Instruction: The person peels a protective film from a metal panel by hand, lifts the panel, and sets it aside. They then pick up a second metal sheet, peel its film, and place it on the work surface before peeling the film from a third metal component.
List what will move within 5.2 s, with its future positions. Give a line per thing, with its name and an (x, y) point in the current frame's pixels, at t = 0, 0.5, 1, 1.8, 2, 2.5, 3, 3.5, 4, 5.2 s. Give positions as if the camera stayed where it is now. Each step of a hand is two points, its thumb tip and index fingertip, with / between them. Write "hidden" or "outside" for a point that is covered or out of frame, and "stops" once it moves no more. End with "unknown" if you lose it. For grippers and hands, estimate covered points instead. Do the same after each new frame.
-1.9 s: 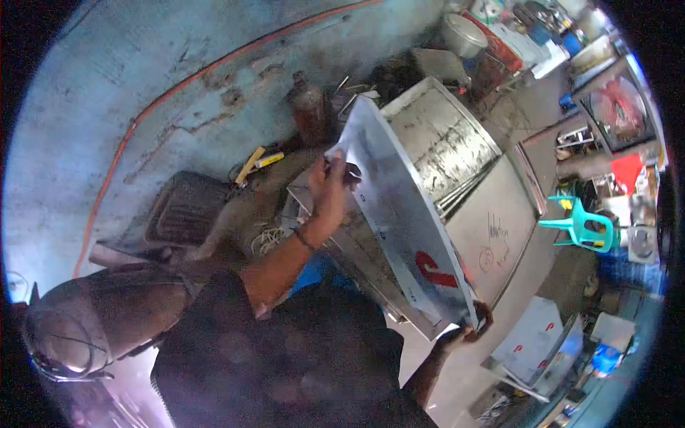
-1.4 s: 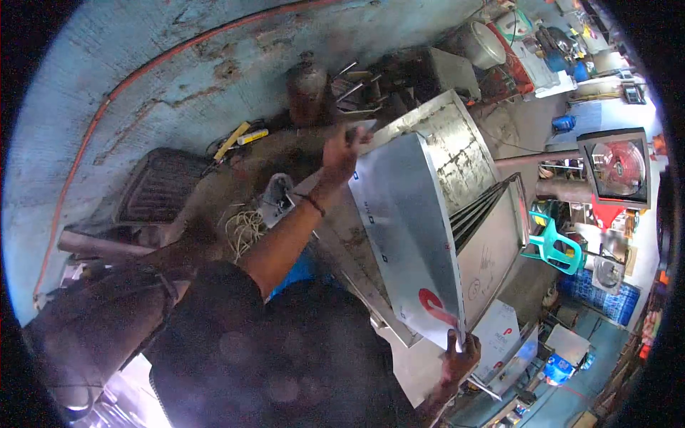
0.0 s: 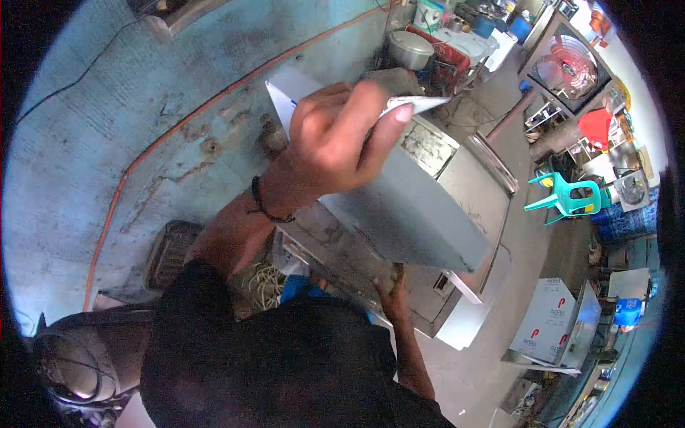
film-covered metal panel with folded edge: (391, 203) (390, 183) (377, 157) (390, 161) (382, 158) (385, 159) (378, 159) (383, 157) (385, 156) (389, 164)
small triangular metal scrap: (412, 105) (407, 79) (283, 59) (312, 71) (298, 56) (302, 57) (268, 52) (301, 66) (319, 69) (343, 80)
left hand: (408, 110)/(385, 111) (401, 89)/(382, 88) (278, 60)/(280, 76) (306, 69)/(302, 86) (299, 59)/(294, 78) (303, 59)/(296, 80) (262, 55)/(262, 75) (301, 70)/(297, 88) (311, 69)/(304, 86) (359, 99)/(349, 110)
right hand: (379, 278)/(393, 267) (416, 241)/(452, 218) (432, 209)/(454, 205) (424, 222)/(451, 215) (423, 218)/(454, 208) (424, 223)/(456, 213) (425, 221)/(453, 211) (420, 222)/(451, 212) (429, 215)/(445, 213) (419, 218)/(435, 216)

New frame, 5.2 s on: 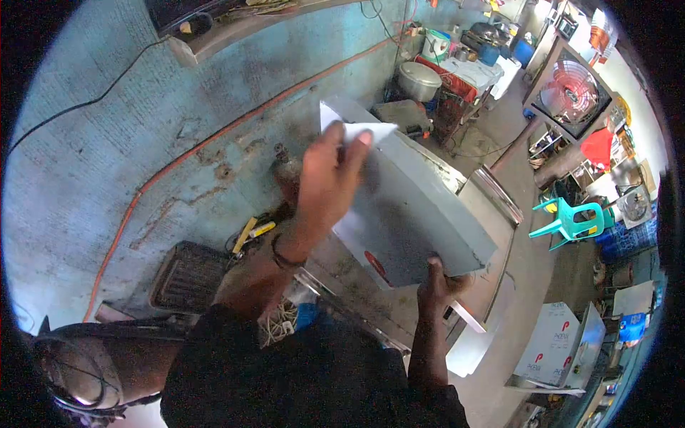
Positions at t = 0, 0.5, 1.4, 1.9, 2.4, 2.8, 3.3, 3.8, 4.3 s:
film-covered metal panel with folded edge: (402, 205) (405, 202) (400, 184) (400, 187) (400, 190) (402, 205) (402, 196) (402, 196) (404, 209)
small triangular metal scrap: (367, 132) (394, 154) (426, 197) (452, 225) (455, 223) (453, 200) (461, 216) (470, 221) (435, 187)
left hand: (382, 153)/(371, 159) (397, 164)/(385, 169) (439, 210)/(422, 204) (450, 215)/(434, 210) (460, 228)/(444, 223) (459, 206)/(446, 206) (470, 238)/(455, 238) (475, 230)/(457, 228) (452, 209)/(436, 211)
right hand: (429, 257)/(444, 254) (424, 254)/(446, 251) (426, 245)/(436, 245) (428, 246)/(438, 241) (428, 246)/(434, 234) stops

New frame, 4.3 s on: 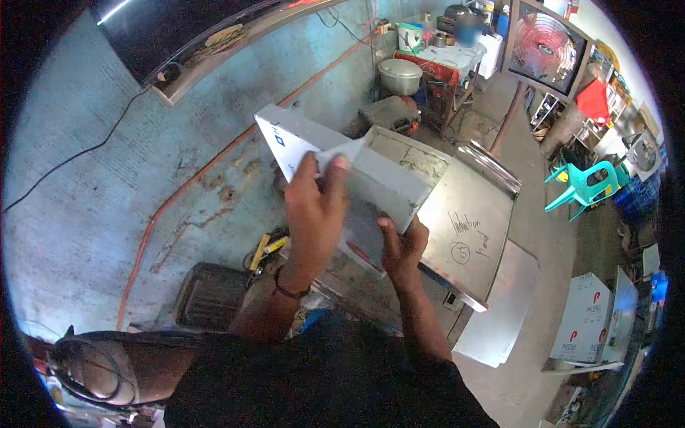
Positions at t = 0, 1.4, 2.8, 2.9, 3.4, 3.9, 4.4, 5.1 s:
film-covered metal panel with folded edge: (348, 187) (330, 183) (299, 168) stops
small triangular metal scrap: (340, 154) (269, 188) (266, 138) (268, 140) (268, 143) (268, 140) stops
left hand: (359, 169)/(354, 177) (262, 186)/(270, 189) (263, 145)/(257, 139) (264, 146)/(256, 142) (265, 150)/(256, 143) (267, 145)/(259, 139) stops
right hand: (371, 218)/(388, 204) (378, 209)/(443, 177) (310, 163)/(333, 134) stops

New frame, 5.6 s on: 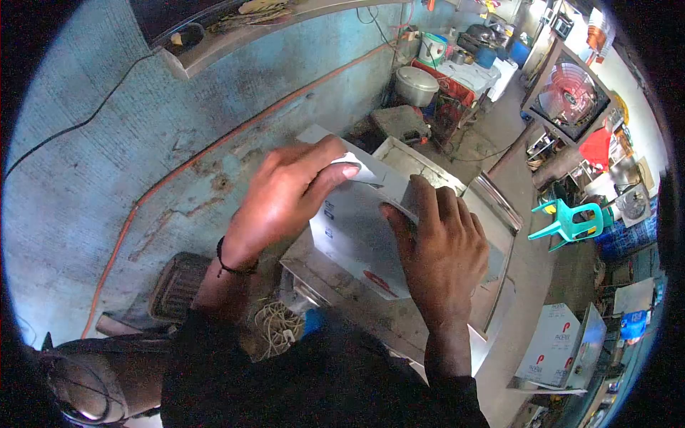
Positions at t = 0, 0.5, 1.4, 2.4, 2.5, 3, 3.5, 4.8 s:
film-covered metal panel with folded edge: (377, 218) (401, 220) (356, 217) (356, 215) (357, 215) (357, 213) (358, 213) (359, 207)
small triangular metal scrap: (355, 168) (326, 155) (274, 140) (286, 137) (287, 137) (278, 134) (282, 138) (286, 145)
left hand: (352, 172)/(344, 161) (319, 153)/(320, 160) (267, 143)/(255, 146) (283, 142)/(269, 141) (284, 143)/(270, 141) (271, 140)/(258, 137) (275, 146)/(263, 144) (281, 148)/(271, 152)
right hand: (391, 212)/(422, 186) (398, 210)/(429, 187) (392, 213)/(419, 182) (394, 210)/(423, 177) (395, 209)/(422, 176) (395, 207)/(423, 176) (396, 209)/(424, 177) (401, 203)/(428, 172)

